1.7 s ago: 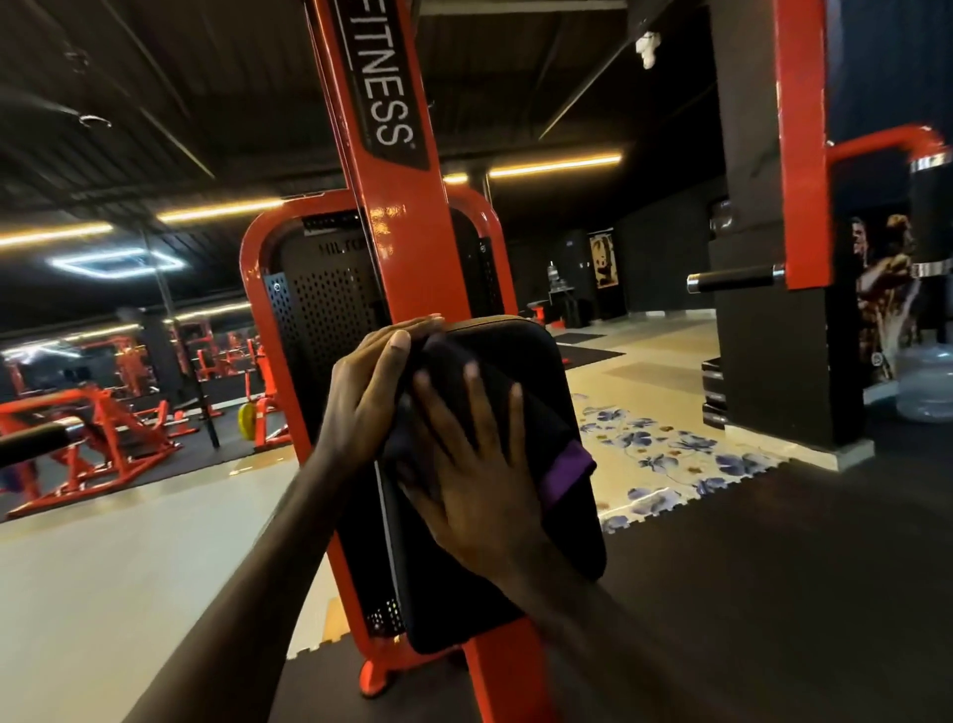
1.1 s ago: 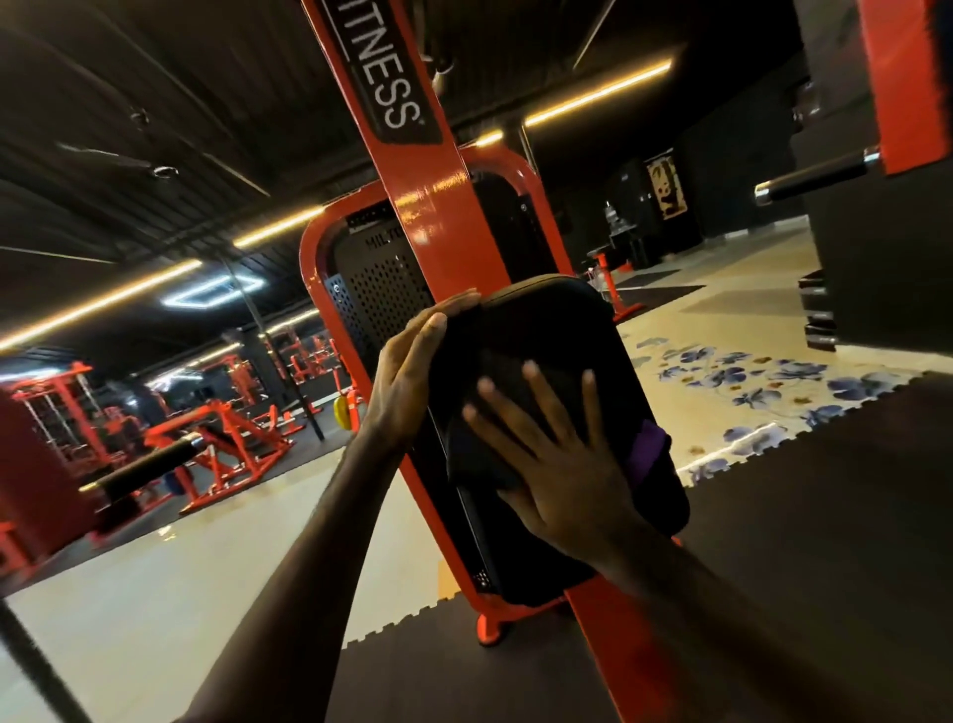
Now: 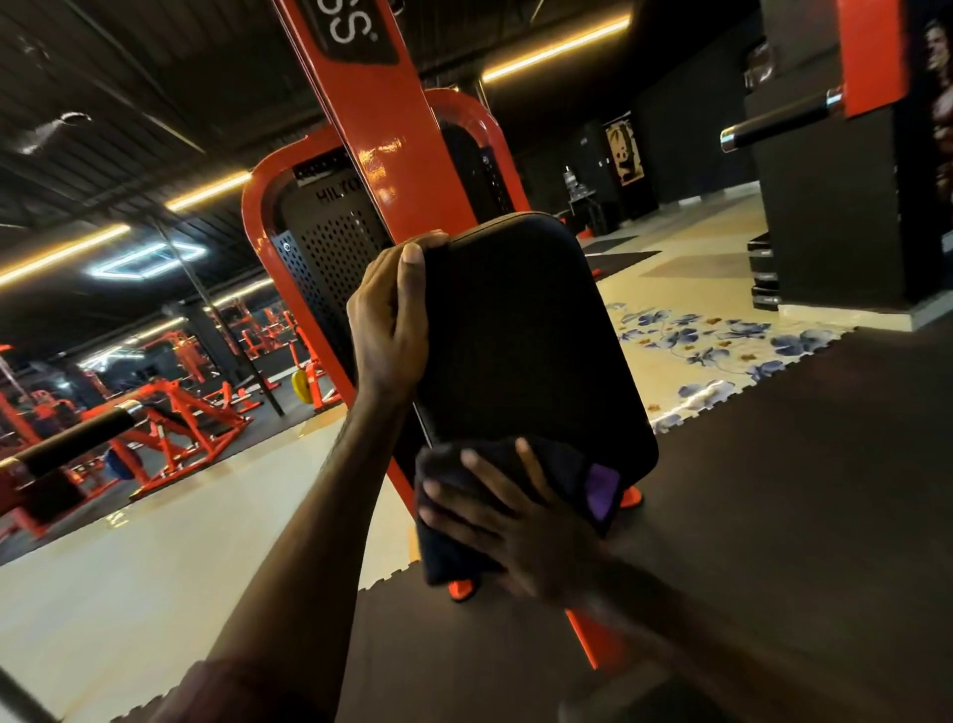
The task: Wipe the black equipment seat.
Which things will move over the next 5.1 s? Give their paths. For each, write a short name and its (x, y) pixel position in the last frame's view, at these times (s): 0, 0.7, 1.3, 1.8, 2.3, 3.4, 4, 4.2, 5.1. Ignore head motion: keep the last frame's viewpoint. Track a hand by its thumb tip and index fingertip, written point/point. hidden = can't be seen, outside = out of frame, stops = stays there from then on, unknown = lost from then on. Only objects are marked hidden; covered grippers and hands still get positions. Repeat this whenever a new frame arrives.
dark cloth with purple band: (503, 495) (560, 446) (575, 422) (615, 424) (598, 413) (608, 354) (623, 375) (580, 308) (509, 236)
left hand: (408, 259)/(437, 247) (427, 260)/(435, 245) (429, 263)/(436, 244) (427, 262)/(435, 246) (427, 261)/(434, 243) (433, 265)/(436, 242) (432, 263)/(434, 240) (428, 264)/(434, 239) (388, 326)/(357, 289)
right hand: (492, 540)/(450, 503) (525, 470)/(534, 398) (515, 441)/(546, 371) (577, 449)/(611, 388) (534, 439)/(562, 373) (593, 361)/(612, 320) (591, 344)/(592, 325) (552, 236)/(552, 249) (381, 291)/(387, 261)

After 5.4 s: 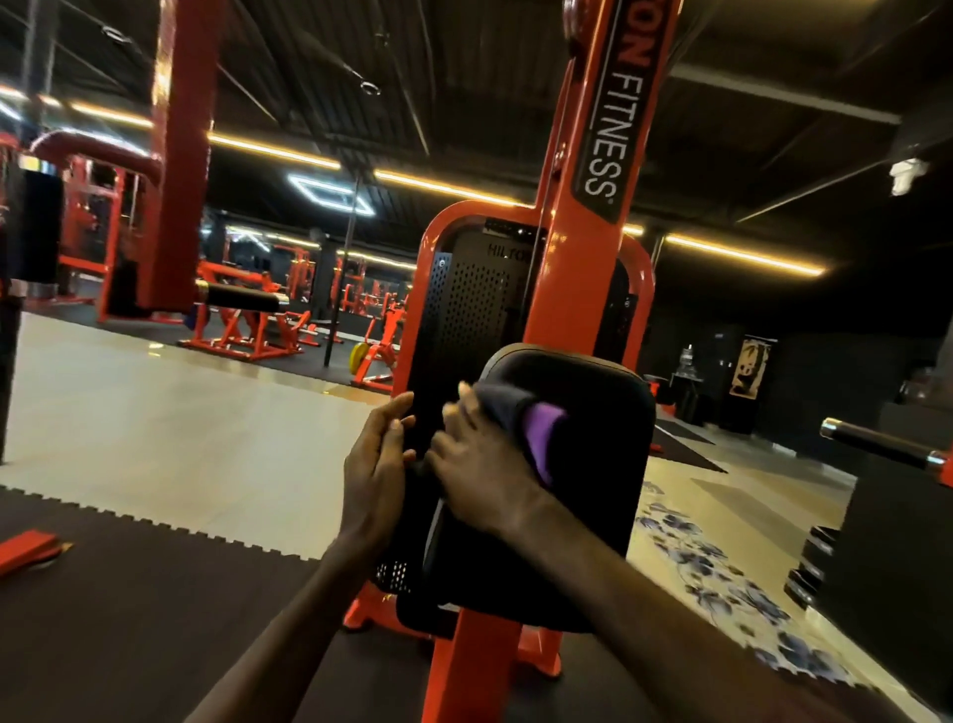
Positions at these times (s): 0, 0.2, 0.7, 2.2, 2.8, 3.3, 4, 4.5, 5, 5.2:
dark cloth with purple band: (514, 425) (500, 435) (483, 592) hidden hidden (438, 691) outside outside outside outside
left hand: (392, 425)/(405, 399) (348, 460)/(366, 441) (390, 475)/(407, 460) unknown
right hand: (443, 490)/(445, 465) (447, 477)/(448, 457) (484, 637)/(476, 608) unknown

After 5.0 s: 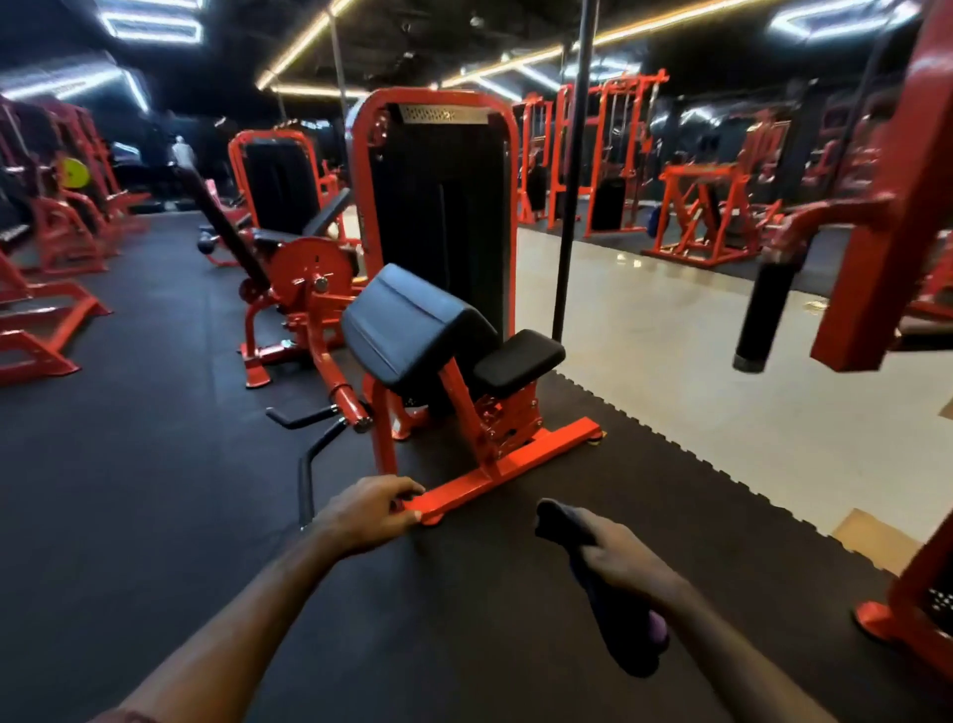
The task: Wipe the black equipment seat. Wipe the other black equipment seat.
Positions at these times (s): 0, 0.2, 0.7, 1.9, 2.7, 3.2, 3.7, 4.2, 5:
dark cloth with purple band: (608, 593) (608, 538) (656, 434) (571, 321) (542, 328) (535, 337) (533, 337) (535, 334) (526, 333)
left hand: (413, 513)/(418, 489) (395, 468)/(401, 448) (407, 390)/(413, 359) (530, 301)/(527, 294) (518, 354)/(501, 367) (516, 362)/(503, 374) (519, 365)/(509, 377) stops
right hand: (583, 549)/(552, 515) (591, 496)/(545, 450) (641, 386)/(583, 333) (565, 307)/(562, 293) (546, 332)/(529, 325) (538, 347)/(522, 337) (533, 348)/(516, 340) (541, 345)/(525, 336) (524, 339)/(510, 337)

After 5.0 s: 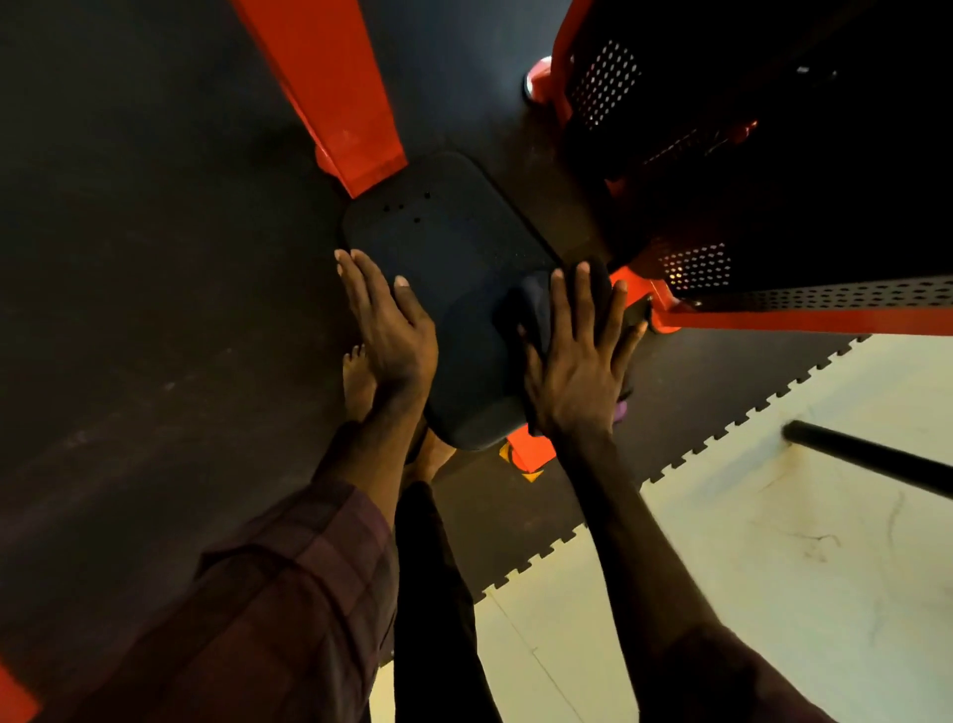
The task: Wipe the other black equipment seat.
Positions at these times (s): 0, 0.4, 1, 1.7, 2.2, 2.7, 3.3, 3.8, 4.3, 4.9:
dark cloth with purple band: (563, 331) (559, 308) (523, 256) (522, 273) (509, 291) (463, 292) (406, 227) (403, 202) (451, 181) (476, 193)
left hand: (399, 282)/(359, 262) (397, 282)/(354, 260) (394, 283)/(353, 263) (393, 289)/(349, 265) (369, 294)/(345, 263) (323, 282)/(320, 255) (332, 285)/(338, 265) (347, 261)/(334, 245) (362, 253)/(330, 243) (372, 256)/(331, 241)
right hand: (520, 320)/(561, 272) (507, 316)/(528, 253) (464, 260)/(479, 198) (489, 305)/(479, 239) (455, 302)/(456, 235) (408, 306)/(409, 242) (347, 244)/(349, 186) (349, 230)/(346, 179) (397, 196)/(400, 144) (449, 173)/(462, 130)

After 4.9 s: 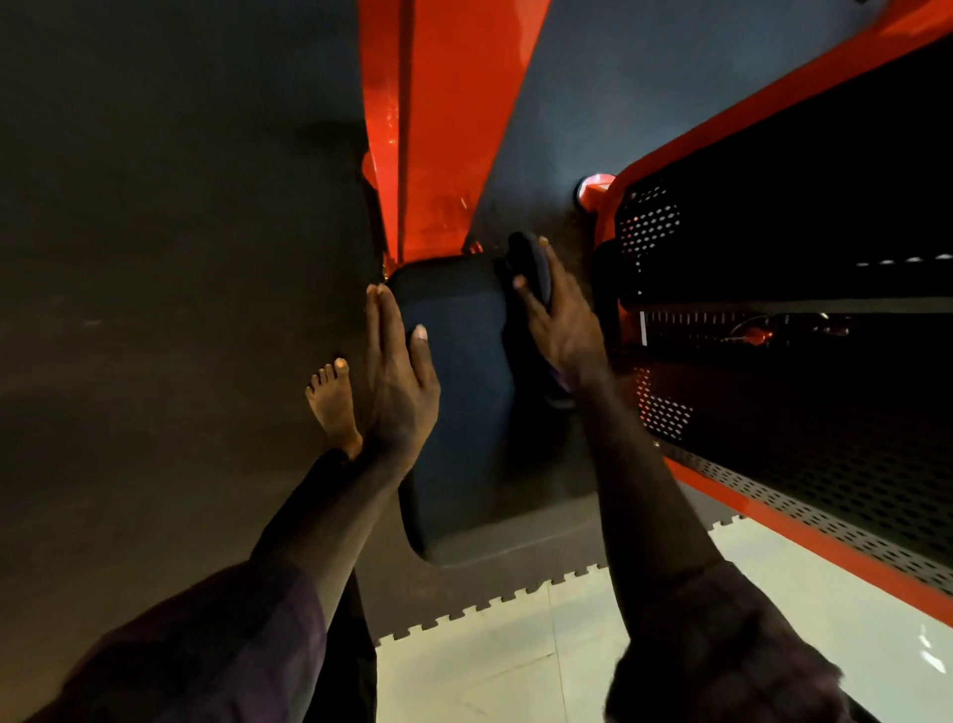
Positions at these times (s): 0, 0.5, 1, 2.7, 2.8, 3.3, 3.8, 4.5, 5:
dark cloth with purple band: (533, 306) (553, 355) (598, 453) (360, 305) (329, 310) (549, 408) (539, 287) (436, 297) (483, 180)
left hand: (413, 329)/(377, 296) (413, 330)/(378, 297) (422, 330)/(389, 297) (393, 216)/(396, 238) (373, 195)/(378, 231) (382, 308)/(379, 293) (386, 332)/(381, 299) (273, 307)/(292, 299) outside
right hand: (519, 279)/(543, 243) (539, 334)/(567, 295) (616, 420)/(630, 404) (385, 334)/(381, 343) (377, 338)/(378, 337) (482, 386)/(540, 342) (452, 242)/(466, 229) (369, 361)/(368, 337) (536, 86)/(519, 48)

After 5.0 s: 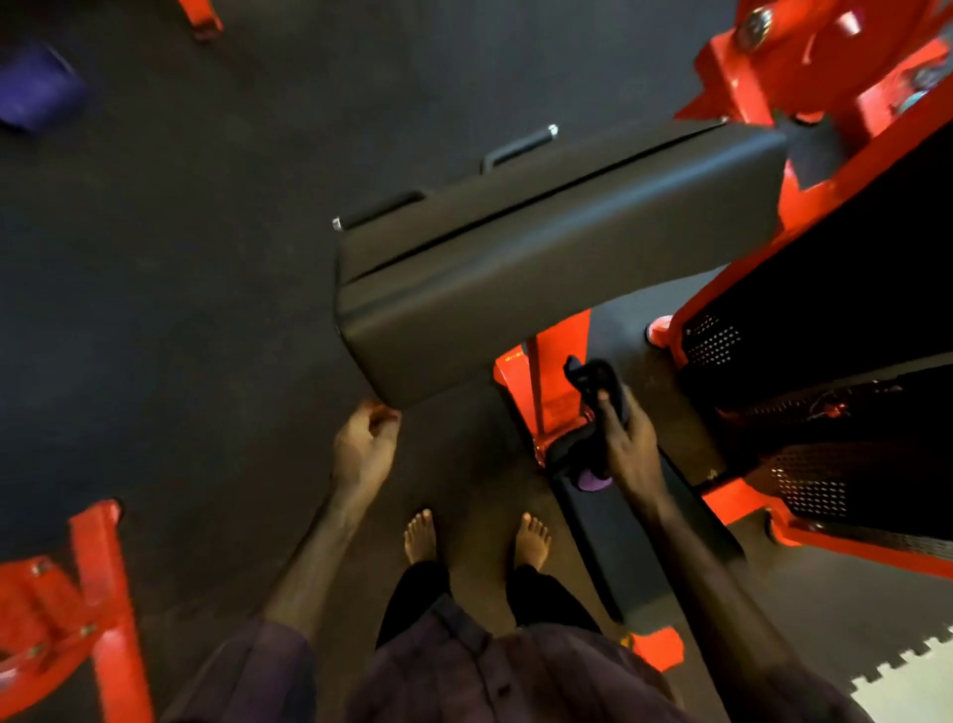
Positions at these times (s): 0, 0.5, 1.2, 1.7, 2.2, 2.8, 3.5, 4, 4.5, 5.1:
dark cloth with purple band: (591, 425) (494, 363) (431, 332) (453, 324) (440, 321) (523, 282) (604, 231) (650, 233) (695, 220) (726, 164)
left hand: (393, 417)/(391, 408) (342, 275)/(360, 259) (395, 271)/(432, 252) (419, 272)/(455, 249) (428, 267)/(473, 246) (478, 244)/(509, 221) (535, 220)/(562, 193) (572, 206)/(591, 177) (577, 197)/(590, 168) (593, 197)/(579, 138)
right hand: (598, 395)/(589, 383) (465, 348)/(507, 326) (416, 294)/(488, 293) (434, 281)/(505, 279) (408, 280)/(480, 273) (492, 279)/(554, 264) (575, 228)/(635, 198) (620, 238)/(680, 222) (687, 200)/(738, 194) (670, 137)/(686, 132)

